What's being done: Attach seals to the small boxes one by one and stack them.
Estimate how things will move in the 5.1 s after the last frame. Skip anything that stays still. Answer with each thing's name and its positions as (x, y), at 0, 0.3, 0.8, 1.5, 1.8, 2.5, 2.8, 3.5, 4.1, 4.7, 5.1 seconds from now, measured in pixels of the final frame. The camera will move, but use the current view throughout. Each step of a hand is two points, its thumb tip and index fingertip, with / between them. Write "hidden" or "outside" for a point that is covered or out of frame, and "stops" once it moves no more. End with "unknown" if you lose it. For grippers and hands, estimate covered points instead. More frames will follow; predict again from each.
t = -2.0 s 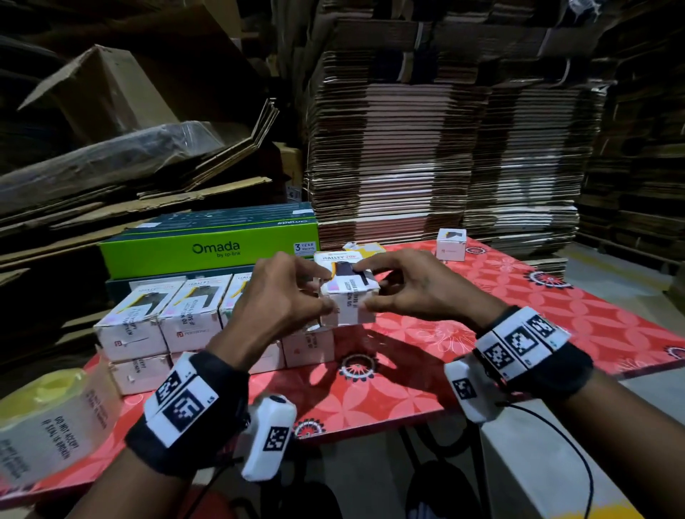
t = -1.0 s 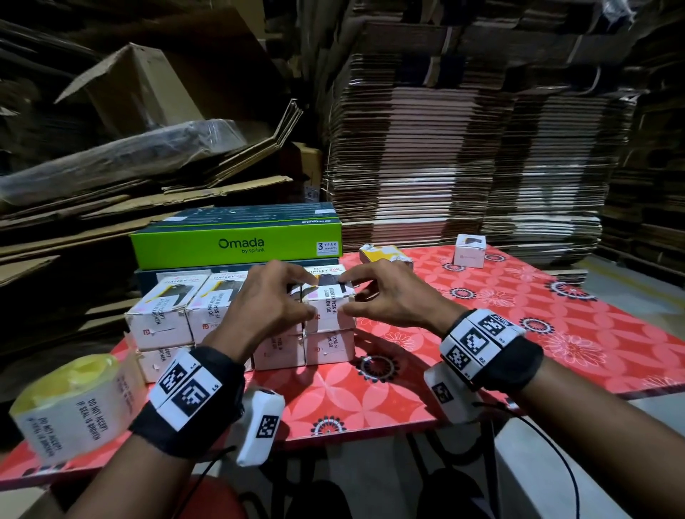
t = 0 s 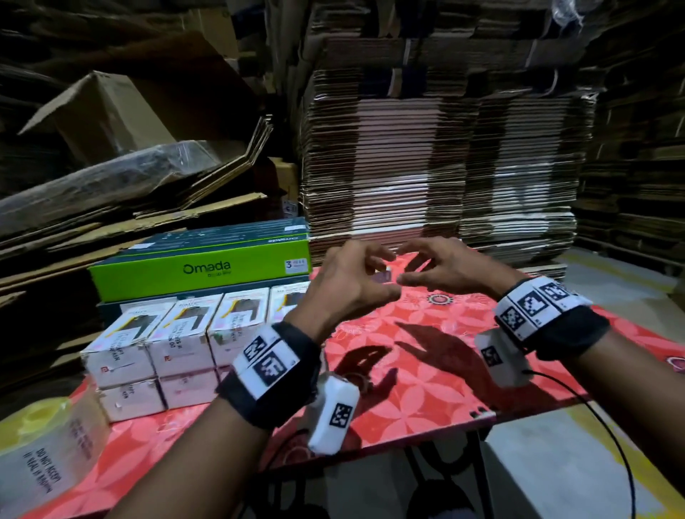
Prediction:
small white charger box: (447, 254) (447, 254) (447, 254) (450, 250) (448, 259) (433, 294) (429, 311) (428, 329) stops
left hand: (402, 290)/(396, 261) (450, 290)/(437, 262) (456, 271)/(444, 245) (453, 273)/(455, 239) (444, 267)/(445, 252) (421, 297)/(424, 285) (413, 320)/(418, 302) (416, 333)/(414, 317) stops
right hand: (395, 280)/(395, 254) (455, 277)/(455, 260) (455, 263)/(457, 245) (458, 268)/(456, 247) (455, 277)/(451, 255) (449, 300)/(444, 290) (447, 325)/(438, 301) (447, 343)/(437, 315) (445, 330)/(436, 314) (446, 324)/(444, 321) (442, 321)/(444, 318)

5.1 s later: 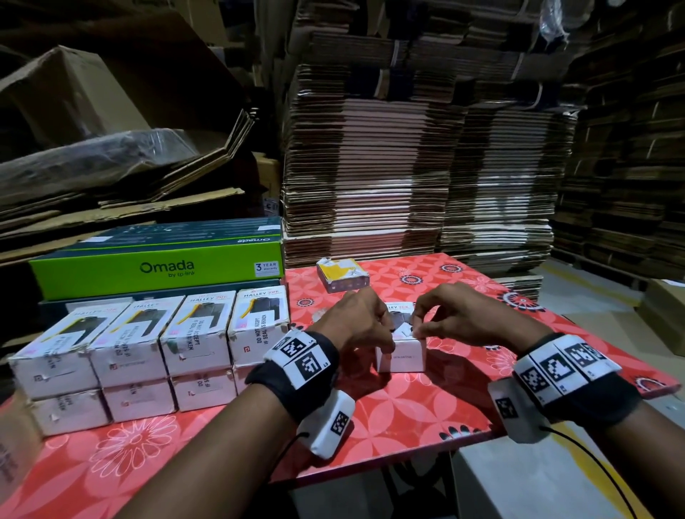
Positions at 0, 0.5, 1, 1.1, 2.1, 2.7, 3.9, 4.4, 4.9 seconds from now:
clear printed seal sticker: (404, 332) (406, 336) (402, 334) (405, 333) (427, 314) (415, 305) (404, 307) (401, 309) (407, 309)
left hand: (389, 348)/(387, 333) (389, 347)/(388, 335) (390, 347)/(386, 333) (390, 349)/(387, 334) (388, 348)/(385, 334) (411, 310)/(409, 280) (404, 300)/(404, 304) (396, 302)/(403, 299) (397, 303)/(406, 298)
right hand: (416, 333)/(418, 331) (412, 328)/(400, 327) (413, 322)/(415, 330) (416, 322)/(417, 329) (434, 305)/(434, 315) (420, 288)/(418, 298) (412, 302)/(411, 304) (415, 305)/(410, 304) (422, 306)/(414, 306)

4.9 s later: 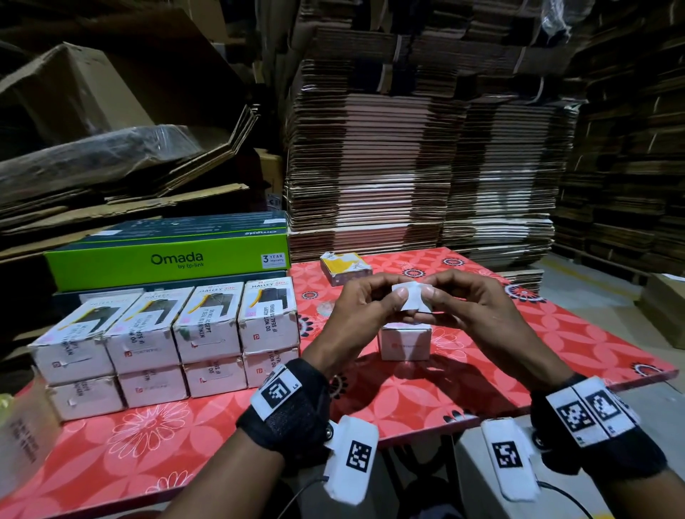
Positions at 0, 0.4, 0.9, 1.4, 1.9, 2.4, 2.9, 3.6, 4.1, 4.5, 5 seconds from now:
small white charger box: (405, 335) (405, 335) (405, 335) (405, 335) (405, 335) (405, 335) (405, 335) (405, 335) (415, 329) stops
clear printed seal sticker: (413, 297) (414, 300) (413, 294) (403, 285) (409, 290) (410, 285) (410, 285) (434, 279) (419, 307) (419, 311) (414, 317)
left hand: (403, 292)/(412, 287) (404, 295)/(415, 289) (400, 287)/(415, 285) (404, 288)/(409, 285) (407, 296)/(412, 290) (407, 289)/(411, 286) (407, 285)/(413, 285) (393, 281)/(405, 283) (398, 336)/(403, 312) (400, 332)/(417, 292) (401, 350)/(418, 316)
right hand: (427, 294)/(420, 295) (429, 293)/(418, 295) (429, 288)/(421, 290) (421, 283)/(412, 284) (426, 299)/(413, 289) (431, 287)/(426, 283) (429, 286)/(417, 278) (451, 279)/(449, 276) (435, 320)/(433, 311) (435, 323)/(431, 314) (427, 322)/(428, 317)

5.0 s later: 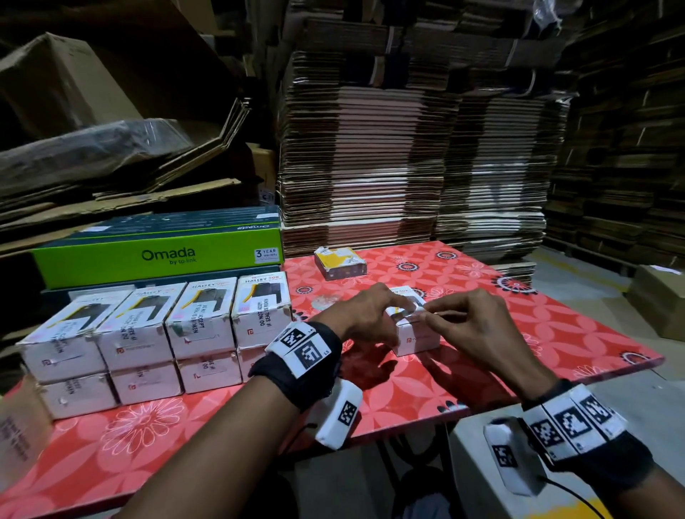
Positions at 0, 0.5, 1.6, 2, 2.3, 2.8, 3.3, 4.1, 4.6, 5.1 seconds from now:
clear printed seal sticker: (408, 309) (412, 316) (411, 323) (414, 323) (414, 323) (408, 323) (413, 323) hidden hidden hidden
left hand: (395, 343)/(412, 309) (398, 347)/(407, 314) (399, 345)/(411, 312) (397, 345)/(409, 312) (397, 345)/(409, 312) (408, 349)/(413, 321) (400, 349)/(407, 312) (399, 342)/(400, 321) (391, 344)/(384, 277) (393, 348)/(386, 280)
right hand: (421, 315)/(422, 309) (426, 329)/(419, 324) (415, 326)/(420, 316) (435, 327)/(427, 312) (422, 334)/(427, 316) (406, 341)/(422, 315) (431, 333)/(425, 316) (422, 308)/(405, 316) (411, 319)/(401, 306) (410, 343)/(412, 315)

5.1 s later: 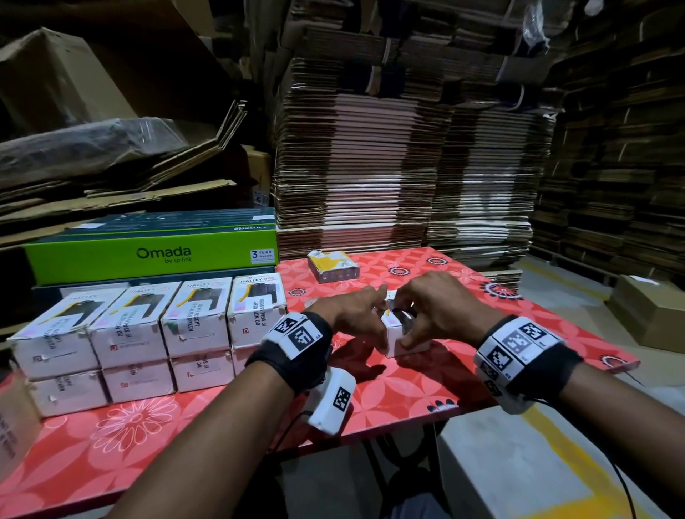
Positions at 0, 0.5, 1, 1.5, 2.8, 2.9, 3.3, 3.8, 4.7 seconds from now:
small white charger box: (401, 325) (403, 326) (401, 326) (394, 326) (272, 251) (236, 253) (105, 274) (59, 292) (61, 294)
clear printed seal sticker: hidden (392, 321) (396, 321) (395, 323) (268, 248) (228, 250) (85, 271) (34, 289) (33, 293)
left hand: (386, 349)/(379, 283) (387, 348)/(381, 289) (386, 351)/(383, 296) (387, 342)/(387, 294) (252, 261)/(256, 218) (212, 265)/(220, 220) (61, 297)/(86, 243) outside/(43, 288) (11, 316)/(44, 275)
right hand: (402, 344)/(404, 317) (411, 361)/(400, 316) (413, 338)/(414, 319) (421, 338)/(398, 299) (278, 267)/(284, 226) (238, 270)/(247, 226) (106, 287)/(125, 254) (52, 300)/(70, 269) (50, 304)/(67, 281)

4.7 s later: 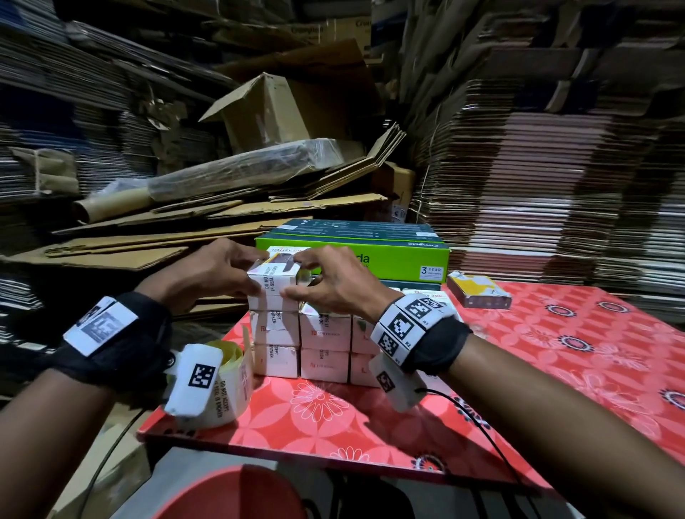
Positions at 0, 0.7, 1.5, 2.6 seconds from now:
left hand: (257, 292)/(274, 264) (290, 273)/(290, 230) (526, 312)/(523, 287) (546, 297)/(536, 300)
right hand: (284, 289)/(291, 272) (317, 269)/(327, 248) (528, 299)/(526, 294) (537, 341)/(514, 328)

